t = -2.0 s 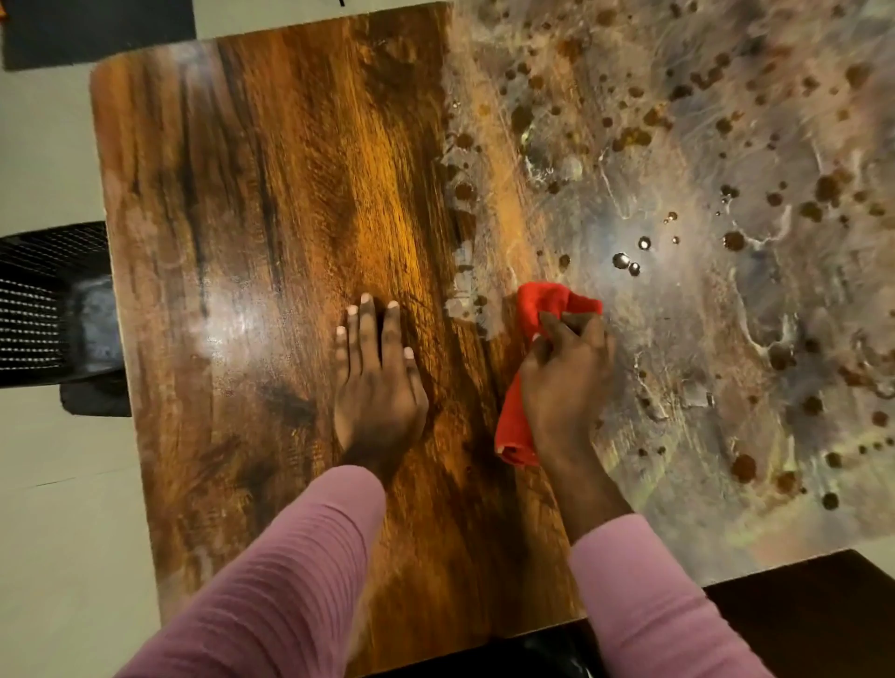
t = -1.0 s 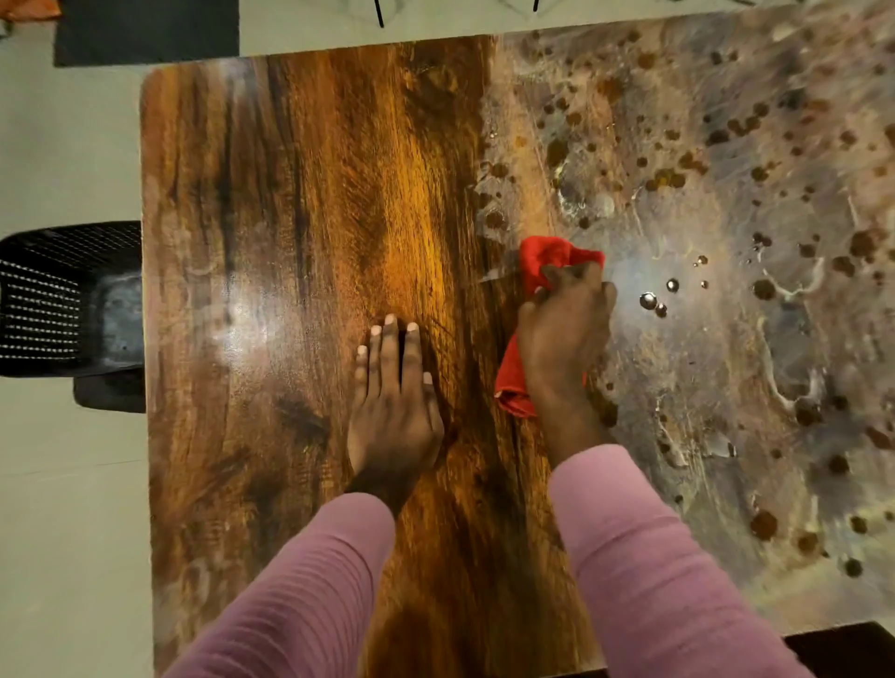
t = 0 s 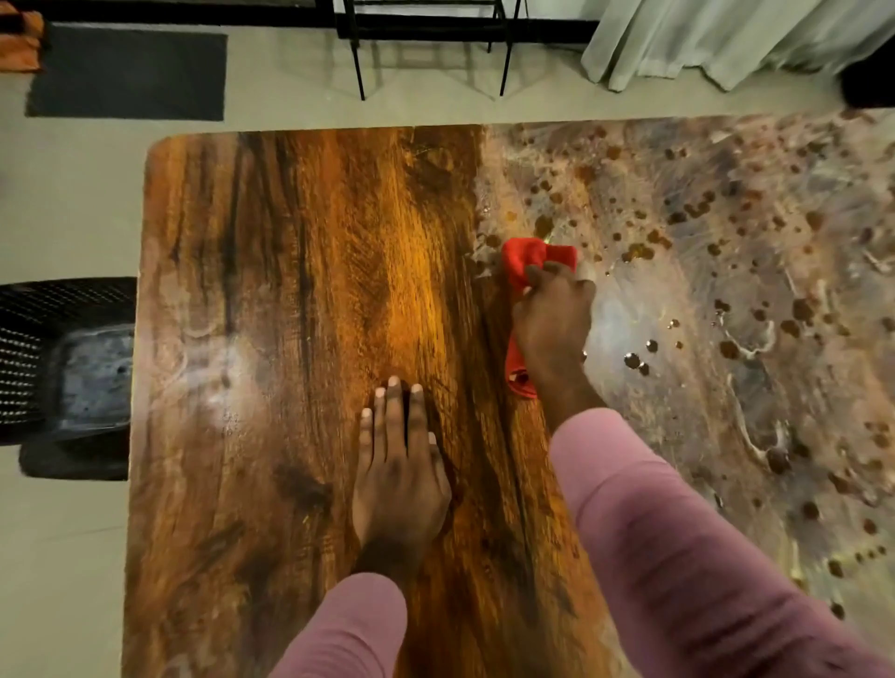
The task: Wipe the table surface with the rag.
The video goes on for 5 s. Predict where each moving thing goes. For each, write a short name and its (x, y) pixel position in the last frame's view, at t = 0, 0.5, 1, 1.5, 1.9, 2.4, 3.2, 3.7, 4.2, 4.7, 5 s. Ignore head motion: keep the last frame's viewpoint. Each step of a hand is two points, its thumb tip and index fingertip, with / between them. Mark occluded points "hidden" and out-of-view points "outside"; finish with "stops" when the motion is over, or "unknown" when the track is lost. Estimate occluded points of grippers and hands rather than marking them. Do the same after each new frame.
red rag: (520, 271) (526, 235) (487, 210) (460, 170) (498, 129) (523, 133) (604, 148) (608, 164) (604, 197) (604, 250) (582, 299)
left hand: (427, 435)/(408, 389) (408, 409)/(384, 372) (431, 263)/(411, 227) (434, 261)/(413, 229) (437, 261)/(413, 228) (436, 260)/(414, 227) (494, 254)/(480, 216) stops
right hand: (534, 299)/(530, 268) (539, 258)/(534, 240) (495, 233)/(493, 212) (472, 184)/(464, 163) (504, 145)/(503, 140) (523, 149)/(530, 135) (616, 160)/(614, 148) (616, 179)/(615, 162) (616, 213)/(611, 185) (619, 270)/(611, 240) (602, 318)/(587, 296)

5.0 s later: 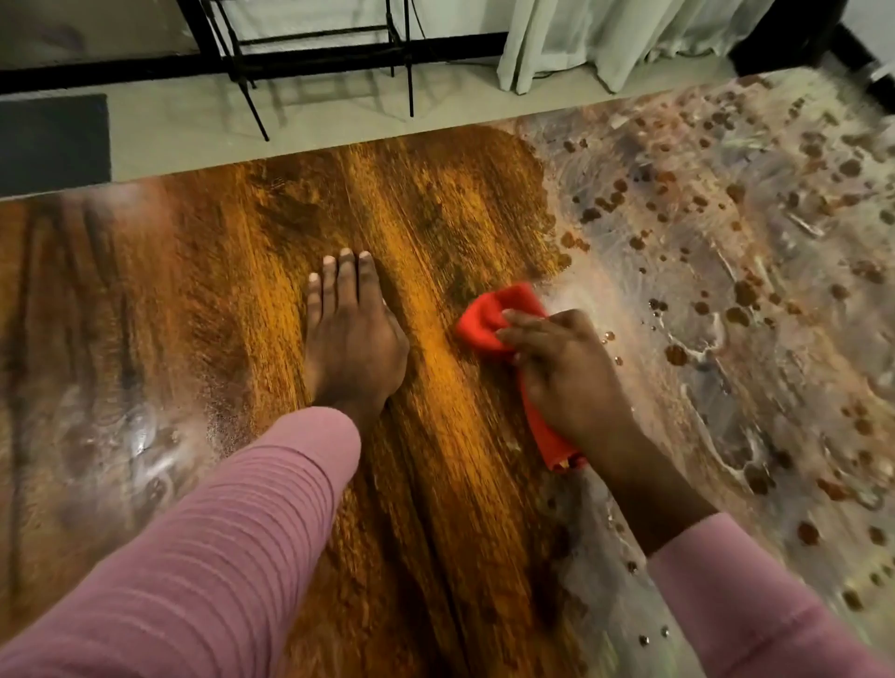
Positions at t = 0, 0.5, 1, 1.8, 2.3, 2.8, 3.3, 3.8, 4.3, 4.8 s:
red rag: (495, 328) (548, 379) (594, 426) (620, 574) (639, 656) outside outside outside (835, 670) (800, 619)
left hand: (380, 298)/(355, 253) (381, 301)/(356, 254) (489, 502)/(470, 426) (504, 585)/(483, 507) (504, 580)/(486, 505) (504, 582)/(485, 506) (526, 610)/(497, 521) (626, 617)/(596, 546) (621, 611)/(589, 544) (619, 610)/(585, 541)
right hand: (522, 347)/(500, 324) (572, 412)/(552, 379) (623, 461)/(602, 422) (663, 614)/(625, 572) outside/(644, 664) outside outside outside outside/(842, 660) (828, 667)/(809, 611)

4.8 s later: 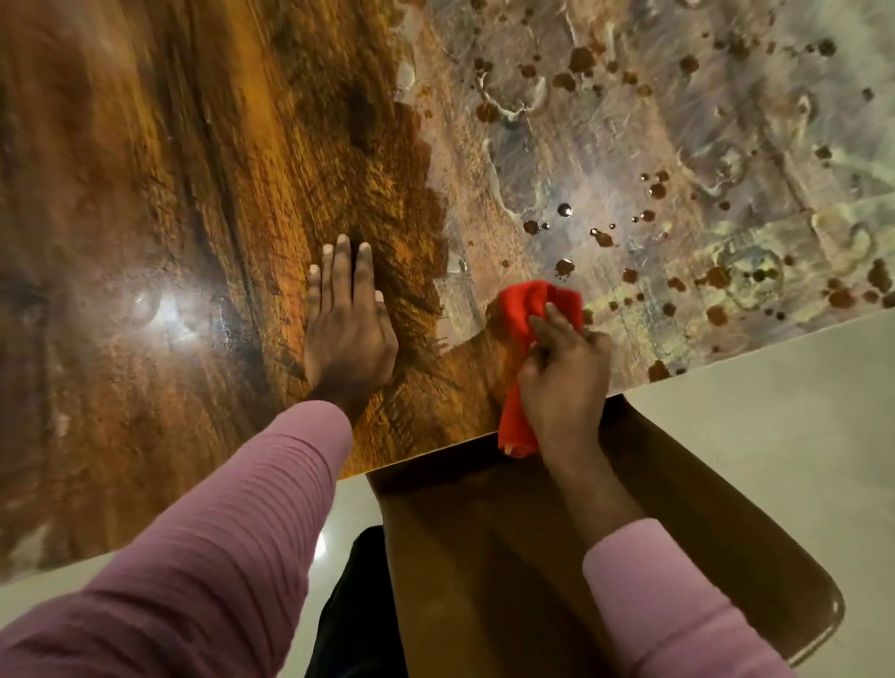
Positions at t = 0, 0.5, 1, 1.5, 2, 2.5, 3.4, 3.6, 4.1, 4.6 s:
red rag: (526, 319) (509, 266) (485, 231) (458, 188) (410, 148) (375, 111) (352, 46) outside outside outside
left hand: (370, 291)/(353, 243) (370, 293)/(354, 245) (370, 295)/(353, 247) (386, 296)/(359, 253) (388, 302)/(364, 260) (394, 299)/(367, 264) (341, 105)/(326, 60) (327, 27)/outside (331, 26)/outside (333, 22)/outside
right hand: (535, 349)/(537, 315) (525, 291)/(525, 259) (501, 250)/(503, 215) (469, 215)/(471, 181) (425, 174)/(420, 138) (393, 135)/(381, 104) (382, 71)/(359, 38) (453, 11)/outside outside outside

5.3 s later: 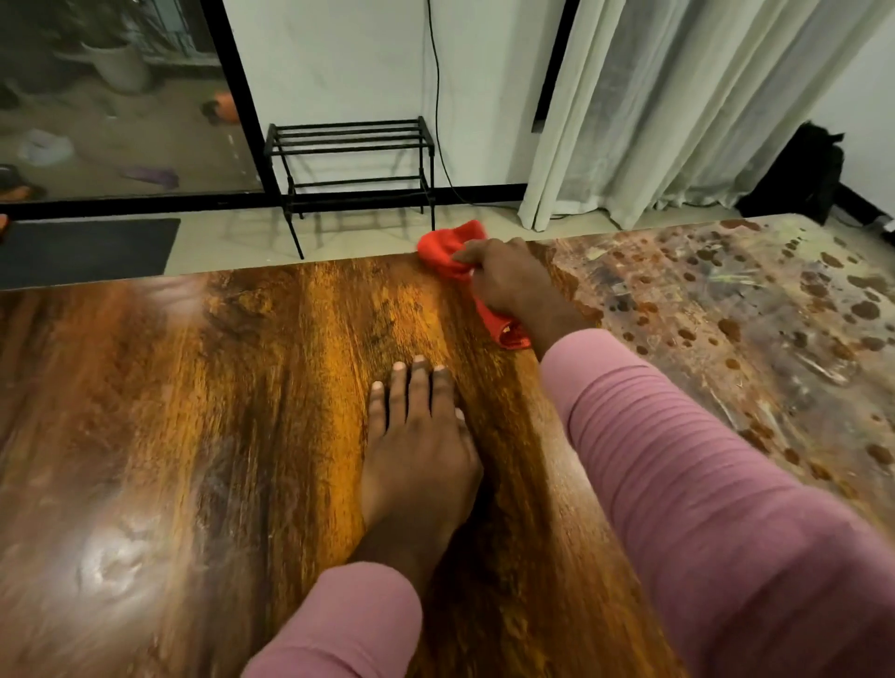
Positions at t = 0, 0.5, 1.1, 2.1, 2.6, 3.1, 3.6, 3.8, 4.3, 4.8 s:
red rag: (450, 257) (518, 265) (578, 241) (579, 326) (590, 385) (613, 420) (694, 443) (668, 508) (715, 655) outside
left hand: (454, 405)/(433, 352) (530, 381)/(503, 339) (546, 382)/(518, 338) (543, 384)/(519, 339) (545, 388)/(518, 341) (545, 386)/(518, 344) (561, 428)/(530, 379) (617, 582)/(573, 506) outside/(606, 635) outside/(605, 637)
right hand: (474, 271)/(457, 252) (544, 277)/(532, 266) (593, 257)/(599, 245) (596, 356)/(582, 329) (623, 414)/(593, 377) (651, 455)/(616, 419) (723, 492)/(689, 442) (705, 565)/(661, 509) outside/(716, 656) outside

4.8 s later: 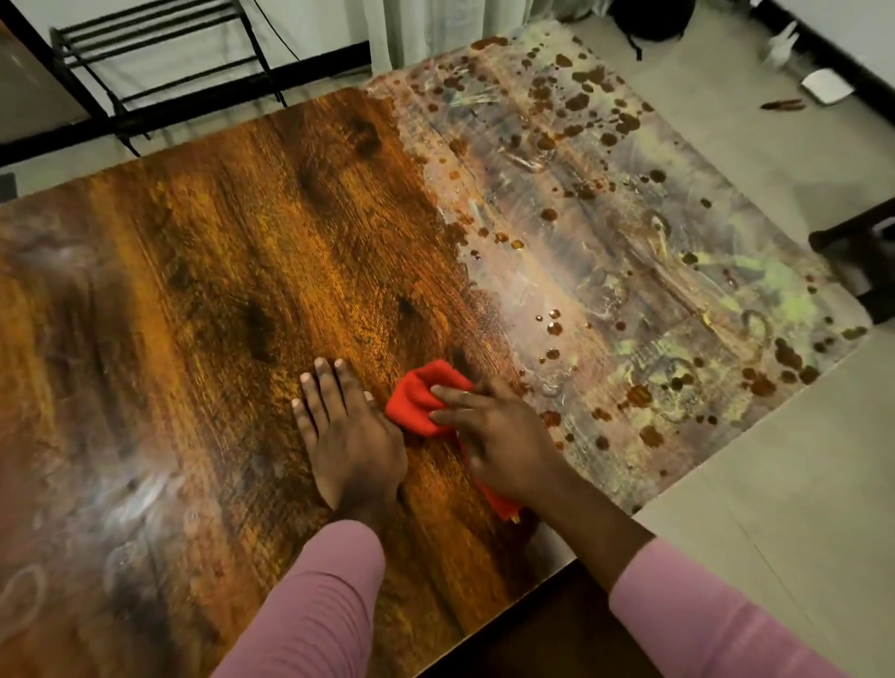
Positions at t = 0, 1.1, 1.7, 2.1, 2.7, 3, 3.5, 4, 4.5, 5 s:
red rag: (425, 403) (590, 491) (671, 431) (698, 397) (648, 364) (593, 391) (546, 368) (540, 315) (528, 285) (530, 240)
left hand: (366, 402)/(332, 365) (363, 407)/(337, 373) (509, 432)/(477, 392) (492, 406)/(450, 382) (494, 405)/(449, 382) (491, 407)/(451, 382) (496, 406)/(449, 382) (497, 406)/(452, 381) (487, 396)/(450, 379) (427, 288)/(391, 268)
right hand: (460, 434)/(429, 411) (613, 538)/(584, 487) (693, 472)/(674, 419) (719, 438)/(698, 392) (663, 397)/(655, 354) (628, 422)/(598, 387) (580, 394)/(549, 363) (568, 334)/(544, 304) (548, 306)/(531, 280) (545, 267)/(536, 242)

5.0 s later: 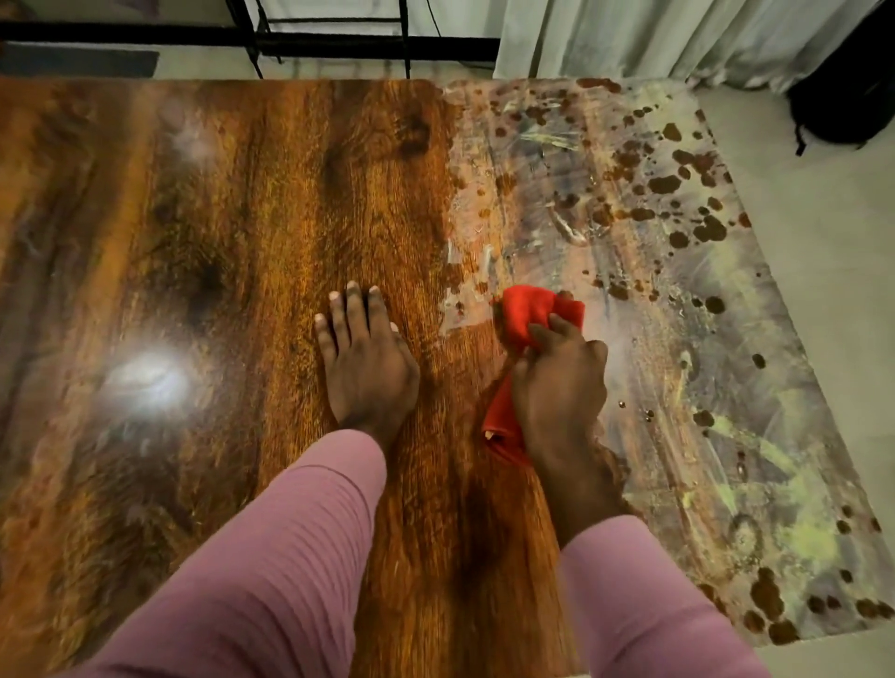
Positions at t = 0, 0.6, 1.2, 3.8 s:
red rag: (526, 320) (493, 271) (428, 245) (400, 94)
left hand: (388, 326)/(364, 288) (388, 327)/(366, 288) (391, 327)/(368, 289) (393, 203)/(370, 168)
right hand: (528, 356)/(532, 324) (490, 302)/(498, 276) (434, 281)/(435, 256) (409, 107)/(412, 92)

